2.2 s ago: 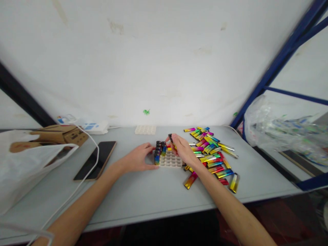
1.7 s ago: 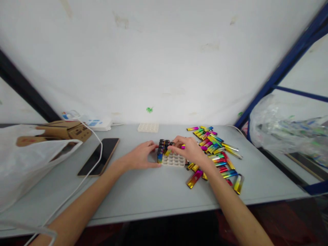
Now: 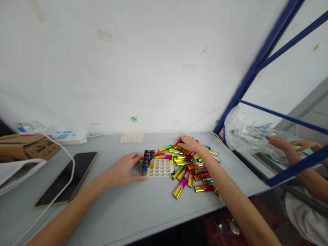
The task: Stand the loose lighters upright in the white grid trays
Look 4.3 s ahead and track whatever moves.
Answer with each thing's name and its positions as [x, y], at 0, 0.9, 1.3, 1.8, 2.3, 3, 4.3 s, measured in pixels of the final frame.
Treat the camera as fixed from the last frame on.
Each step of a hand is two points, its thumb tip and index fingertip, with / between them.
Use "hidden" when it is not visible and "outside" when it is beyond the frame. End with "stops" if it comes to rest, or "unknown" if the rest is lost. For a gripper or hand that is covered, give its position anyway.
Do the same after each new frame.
pink and gold lighter: [179, 142] [169, 142] [166, 147] [166, 147] [157, 162] [154, 163] [154, 163]
green and gold lighter: [165, 148] [165, 148] [165, 148] [165, 148] [165, 148] [161, 150] [169, 141]
right hand: [179, 144]/[178, 143] [170, 130]/[169, 137] [159, 141]/[163, 152] [159, 144]/[163, 153] [156, 164]/[160, 167] [159, 156]/[163, 158] [167, 139]/[165, 142]

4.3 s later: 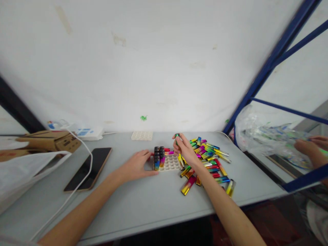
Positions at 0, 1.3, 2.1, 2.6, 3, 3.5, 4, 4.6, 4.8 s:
green and gold lighter: [178, 139] [166, 165] [157, 166] stops
gold lighter: hidden hidden hidden [188, 145] [184, 146] [189, 134] [180, 142] [174, 147] [169, 152]
right hand: [176, 137]/[173, 140] [165, 163]/[171, 163] [175, 144]/[176, 150] [188, 147]/[185, 143] [184, 148]/[185, 149] [180, 132]/[182, 138] [173, 138]/[179, 148] [168, 145]/[171, 152] [166, 149]/[171, 157]

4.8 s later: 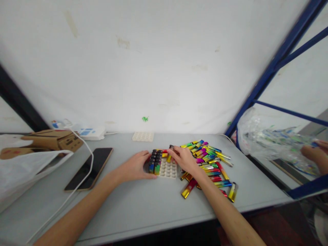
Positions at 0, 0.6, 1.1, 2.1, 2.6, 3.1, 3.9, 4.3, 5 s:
gold lighter: [170, 154] [165, 156] stops
magenta and gold lighter: hidden hidden hidden [182, 144] [181, 148] [175, 152] [167, 157] [165, 158] [165, 159]
right hand: [167, 150]/[172, 159] [164, 156]/[168, 159] [169, 157]/[168, 157] [179, 139]/[178, 141] [174, 147]/[180, 154] [170, 150]/[175, 158] [163, 159]/[168, 162] [163, 163]/[169, 163] [168, 154]/[166, 151]

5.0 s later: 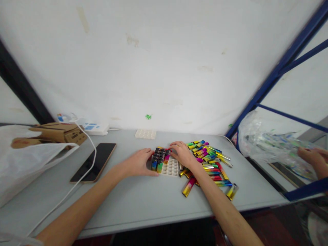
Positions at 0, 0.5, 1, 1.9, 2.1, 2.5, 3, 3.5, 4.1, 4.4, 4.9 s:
red and gold lighter: [171, 150] [183, 144] [181, 149] [180, 147] [177, 150] [168, 158] stops
right hand: [170, 152]/[167, 150] [184, 135]/[182, 138] [181, 138]/[183, 153] [180, 140]/[175, 152] [175, 145]/[172, 151] [169, 152]/[171, 156] [167, 156]/[173, 160] [188, 147]/[185, 144] [184, 148]/[184, 147] [183, 144]/[183, 143] [185, 139]/[181, 143]

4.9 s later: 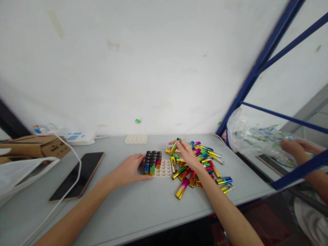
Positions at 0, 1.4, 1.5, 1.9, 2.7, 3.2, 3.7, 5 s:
green and gold lighter: [175, 146] [165, 162] [163, 165] [161, 166] stops
silver and gold lighter: hidden [183, 145] [183, 145] [183, 145] [181, 144] [175, 141] [177, 144] [161, 169]
right hand: [176, 141]/[172, 145] [162, 158]/[171, 165] [161, 161]/[172, 168] [157, 168]/[162, 168] [181, 145]/[179, 146] [177, 144]/[177, 137] [173, 141]/[174, 147] [159, 167]/[170, 173]

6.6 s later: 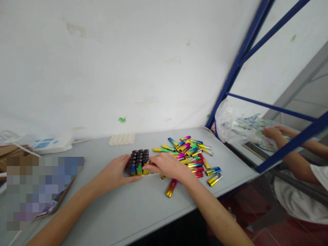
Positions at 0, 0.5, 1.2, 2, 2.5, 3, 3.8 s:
pink and gold lighter: hidden hidden [183, 147] [156, 144] [164, 146] [153, 155] [149, 156]
right hand: [142, 169]/[152, 168] [142, 175]/[153, 175] [185, 146]/[182, 145] [152, 140]/[154, 147] [156, 142]/[161, 150] [148, 151]/[156, 157] [147, 159]/[152, 158]

